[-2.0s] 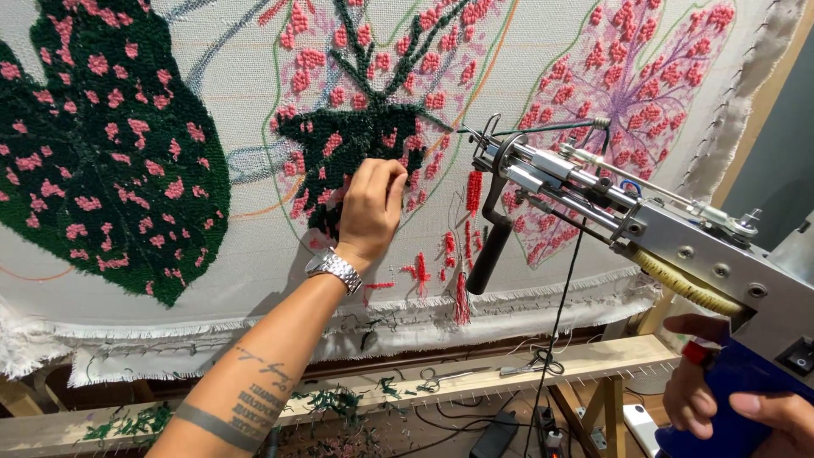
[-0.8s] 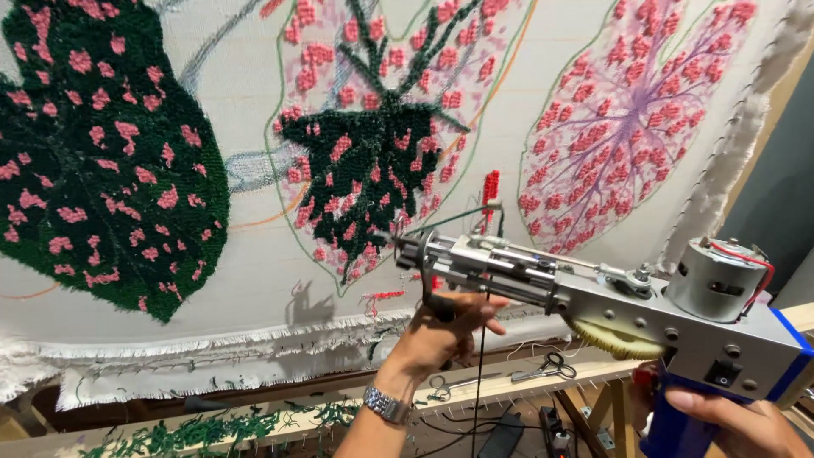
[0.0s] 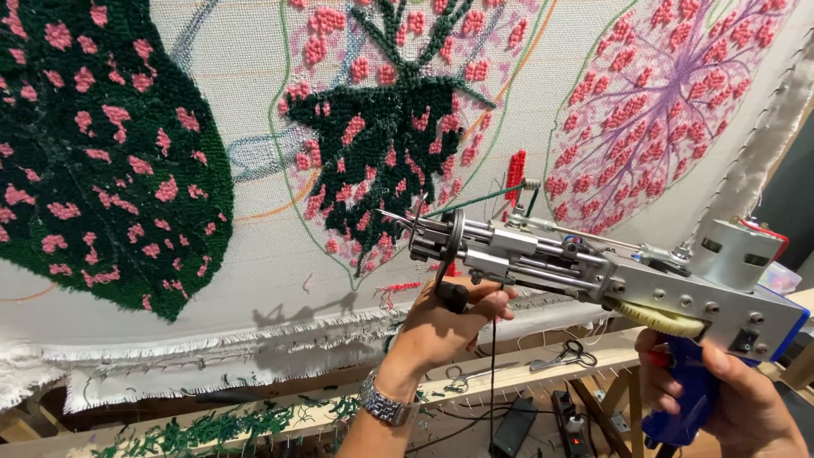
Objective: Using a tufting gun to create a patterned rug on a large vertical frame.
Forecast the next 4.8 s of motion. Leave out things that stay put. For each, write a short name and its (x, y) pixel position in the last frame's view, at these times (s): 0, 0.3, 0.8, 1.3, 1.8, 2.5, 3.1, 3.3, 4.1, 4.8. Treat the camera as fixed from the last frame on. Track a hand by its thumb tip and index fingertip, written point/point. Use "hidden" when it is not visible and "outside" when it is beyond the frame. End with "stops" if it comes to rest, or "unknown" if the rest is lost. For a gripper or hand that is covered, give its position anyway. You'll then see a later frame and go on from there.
silver tufting gun with blue handle: (636, 295) (637, 292) (639, 294) (649, 294) (657, 295) (696, 260) (673, 261) (664, 256) (617, 264) (620, 259)
left hand: (496, 304)/(509, 305) (502, 315)/(507, 317) (503, 325)/(516, 306) (533, 313)/(522, 304) (530, 309)/(525, 315) (534, 283)/(507, 287) (523, 280)/(496, 272) (520, 278)/(494, 267) (457, 249)/(456, 239) (452, 238)/(447, 225)
right hand: (710, 352)/(651, 335) (718, 350)/(661, 340) (717, 369)/(658, 345) (714, 376)/(658, 352) (735, 378)/(675, 362) (756, 375)/(715, 348) (731, 371)/(700, 348) (722, 368)/(692, 342) (634, 369)/(628, 335) (635, 360)/(632, 321)

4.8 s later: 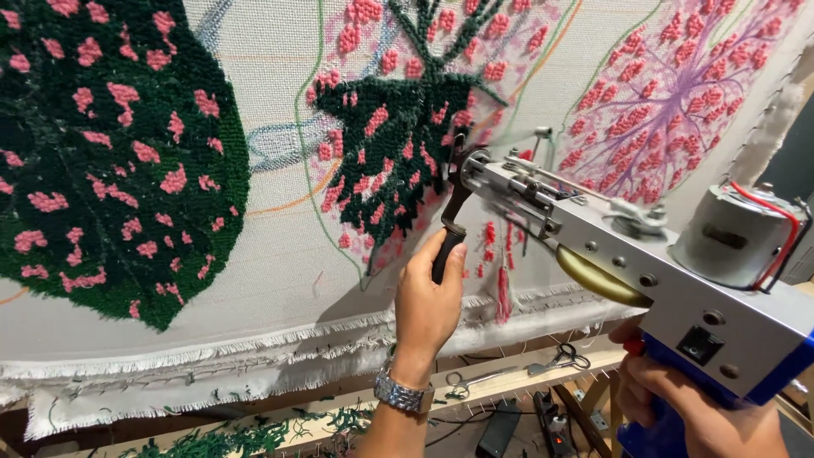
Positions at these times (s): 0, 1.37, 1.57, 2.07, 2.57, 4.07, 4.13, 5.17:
silver tufting gun with blue handle: (630, 267) (648, 263) (603, 228) (573, 196) (549, 157) (499, 48) (503, 49) (496, 44)
slim silver scissors: (473, 380) (473, 380) (473, 380) (473, 380) (473, 380) (535, 205) (532, 201) (521, 186)
left hand: (461, 244)/(452, 230) (500, 275)/(524, 274) (479, 274)/(491, 252) (453, 263)/(483, 256) (430, 247)/(457, 237) (396, 183)/(419, 163) (399, 177)/(425, 162) (399, 168)/(418, 154)

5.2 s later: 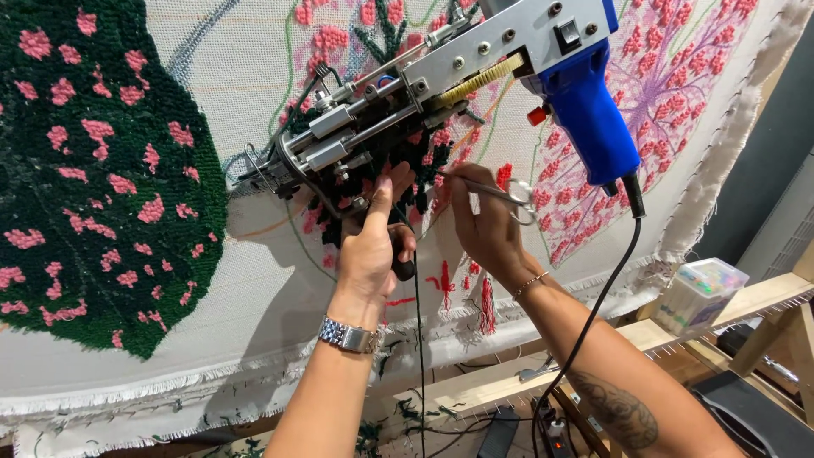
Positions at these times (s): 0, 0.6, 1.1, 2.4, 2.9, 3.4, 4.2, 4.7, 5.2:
silver tufting gun with blue handle: (464, 66) (457, 65) (461, 74) (506, 357) (513, 361) (512, 380) (517, 377) stops
slim silver scissors: (499, 195) (495, 199) (477, 200) (503, 224) (485, 211) (489, 211) (478, 203) (490, 206) (497, 211)
left hand: (381, 183)/(400, 170) (375, 178)/(394, 166) (376, 183)/(393, 169) (392, 315)/(380, 282) (394, 298)/(386, 262) (393, 302)/(361, 240) (398, 294)/(386, 269) (398, 290)/(389, 273) (408, 291)/(393, 266)
right hand: (453, 184)/(453, 174) (454, 188)/(452, 180) (446, 189)/(442, 180) (468, 211)/(463, 197) (451, 199)/(448, 187) (457, 198)/(452, 187) (450, 190)/(448, 182) (459, 193)/(456, 183) (467, 199)/(461, 190)

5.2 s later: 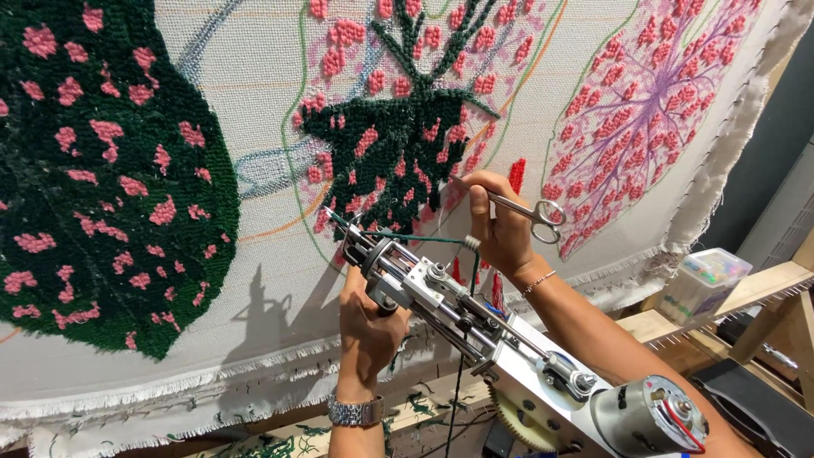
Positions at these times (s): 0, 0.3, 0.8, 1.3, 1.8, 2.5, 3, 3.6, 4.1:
slim silver scissors: (515, 207) (495, 201) (515, 206) (526, 205) (527, 198) (529, 195) (506, 188) (505, 186) (517, 188)
left hand: (413, 289)/(396, 263) (416, 289)/(394, 253) (415, 289)/(395, 258) (415, 289)/(398, 261) (417, 283)/(393, 243) (420, 282)/(394, 243) (418, 277)/(391, 233) (419, 275)/(386, 226) (421, 280)/(367, 222)
right hand: (475, 190)/(469, 180) (457, 182)/(454, 170) (476, 185)/(471, 175) (482, 186)/(477, 176) (475, 177)/(470, 170) (482, 173)/(475, 167) (467, 172)/(462, 166) (470, 170)/(463, 163) (478, 169)/(471, 163)

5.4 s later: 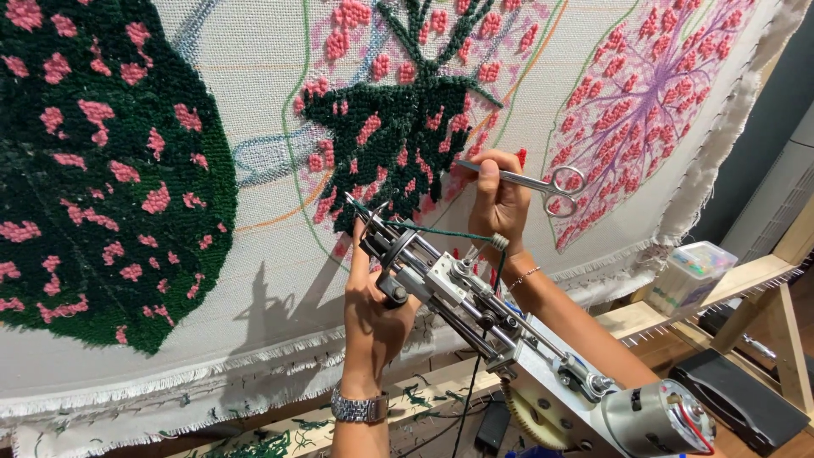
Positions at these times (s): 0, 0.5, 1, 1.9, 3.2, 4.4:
slim silver scissors: (528, 182) (538, 174) (511, 158) (517, 157) (514, 158) (538, 152)
right hand: (489, 164)/(476, 162) (500, 159)/(484, 158) (470, 149)/(462, 149) (473, 147)/(464, 149) (475, 146)/(465, 148) (501, 143)/(483, 148)

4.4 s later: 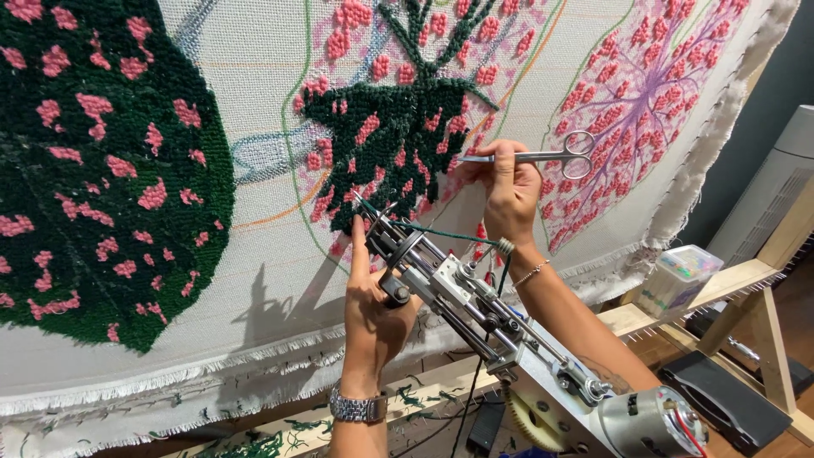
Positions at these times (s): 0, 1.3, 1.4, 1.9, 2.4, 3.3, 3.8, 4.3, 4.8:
silver tufting gun with blue handle: (544, 385) (541, 372) (541, 371) (540, 364) stops
slim silver scissors: (537, 156) (528, 150) (524, 147) (531, 153) (520, 145) (515, 145) (529, 154) (531, 154) (525, 151)
right hand: (501, 147)/(482, 152) (492, 141)/(472, 147) (487, 138)/(469, 146) (495, 142)/(477, 148) (480, 135)/(464, 144) (478, 137)/(462, 144) (496, 142)/(475, 151) stops

